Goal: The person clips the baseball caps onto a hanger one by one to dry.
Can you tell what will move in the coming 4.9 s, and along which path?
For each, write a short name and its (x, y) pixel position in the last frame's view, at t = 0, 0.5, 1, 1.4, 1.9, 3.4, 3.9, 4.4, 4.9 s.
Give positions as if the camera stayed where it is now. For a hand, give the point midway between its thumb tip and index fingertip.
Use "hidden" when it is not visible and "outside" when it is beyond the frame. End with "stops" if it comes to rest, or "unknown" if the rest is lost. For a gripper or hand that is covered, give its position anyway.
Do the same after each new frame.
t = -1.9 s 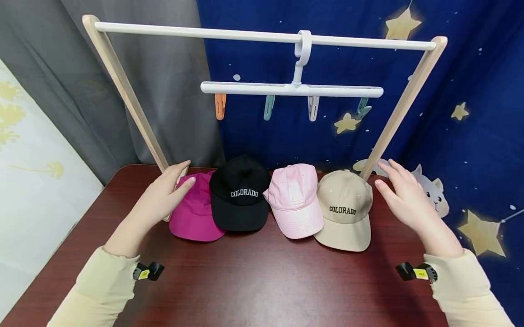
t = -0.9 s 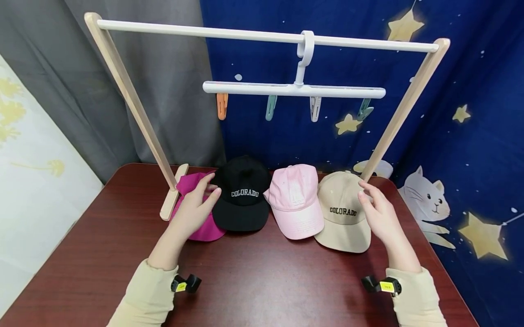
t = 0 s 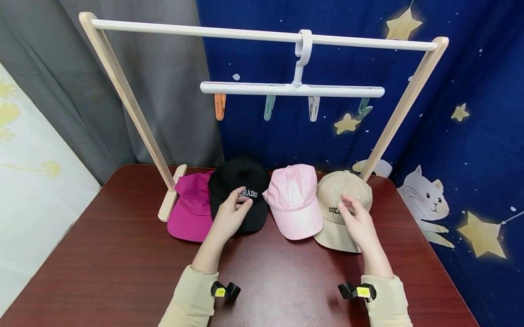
left hand: (244, 194) (256, 200) (263, 205) (266, 206) (268, 209) (272, 216) (271, 214) (269, 210) (269, 207)
right hand: (336, 200) (330, 205) (323, 209) (318, 211) (318, 212) (315, 216) (313, 217) (311, 215) (311, 211)

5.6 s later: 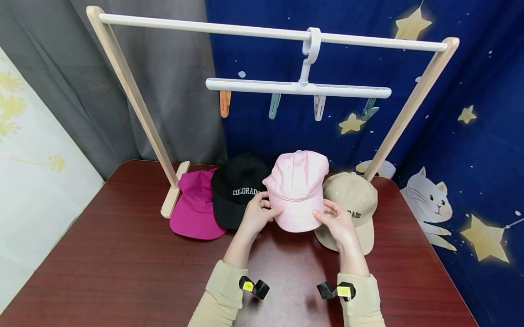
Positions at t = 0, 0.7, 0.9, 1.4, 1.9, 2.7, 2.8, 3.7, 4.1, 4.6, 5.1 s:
light pink baseball cap: (296, 191) (298, 189) (299, 188) (298, 185) (299, 180) (300, 176) (300, 175) (299, 171) stops
left hand: (273, 202) (272, 199) (272, 198) (270, 194) (271, 189) (272, 182) (272, 182) (272, 177) stops
right hand: (313, 207) (315, 205) (316, 205) (315, 202) (316, 198) (316, 193) (317, 192) (316, 187) (317, 185) (334, 164) (344, 141)

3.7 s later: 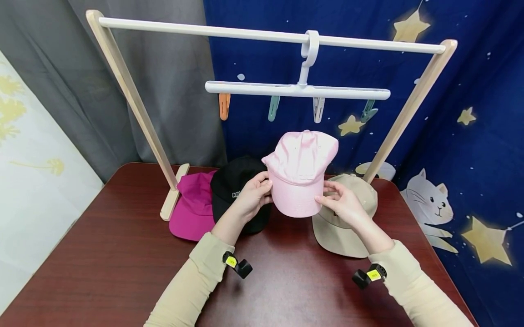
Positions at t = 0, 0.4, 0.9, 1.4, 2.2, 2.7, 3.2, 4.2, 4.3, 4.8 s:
right hand: (316, 189) (317, 187) (333, 166) (343, 143) (333, 115) (324, 111) (317, 109) (318, 103) stops

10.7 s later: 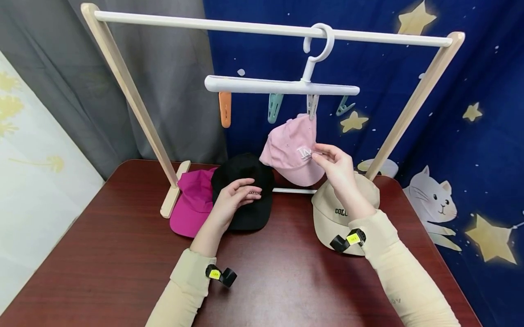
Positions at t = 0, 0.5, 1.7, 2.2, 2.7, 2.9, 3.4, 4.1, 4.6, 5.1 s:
left hand: (248, 184) (234, 185) (211, 185) (207, 186) (205, 188) (206, 189) (206, 189) (206, 192) (206, 194) (209, 198)
right hand: (310, 150) (305, 163) (291, 186) (285, 193) (278, 199) (275, 201) (269, 204) (268, 205) stops

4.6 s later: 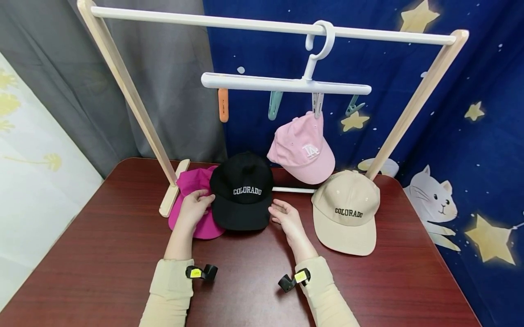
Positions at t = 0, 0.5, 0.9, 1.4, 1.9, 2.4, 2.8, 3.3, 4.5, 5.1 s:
black Colorado baseball cap: (242, 191) (242, 190) (242, 191) (242, 193) (240, 195) (236, 196) (233, 195) (232, 192) (236, 185) (237, 181)
left hand: (205, 193) (208, 197) (209, 199) (209, 203) (207, 206) (201, 206) (198, 205) (197, 201) (196, 189) (199, 187)

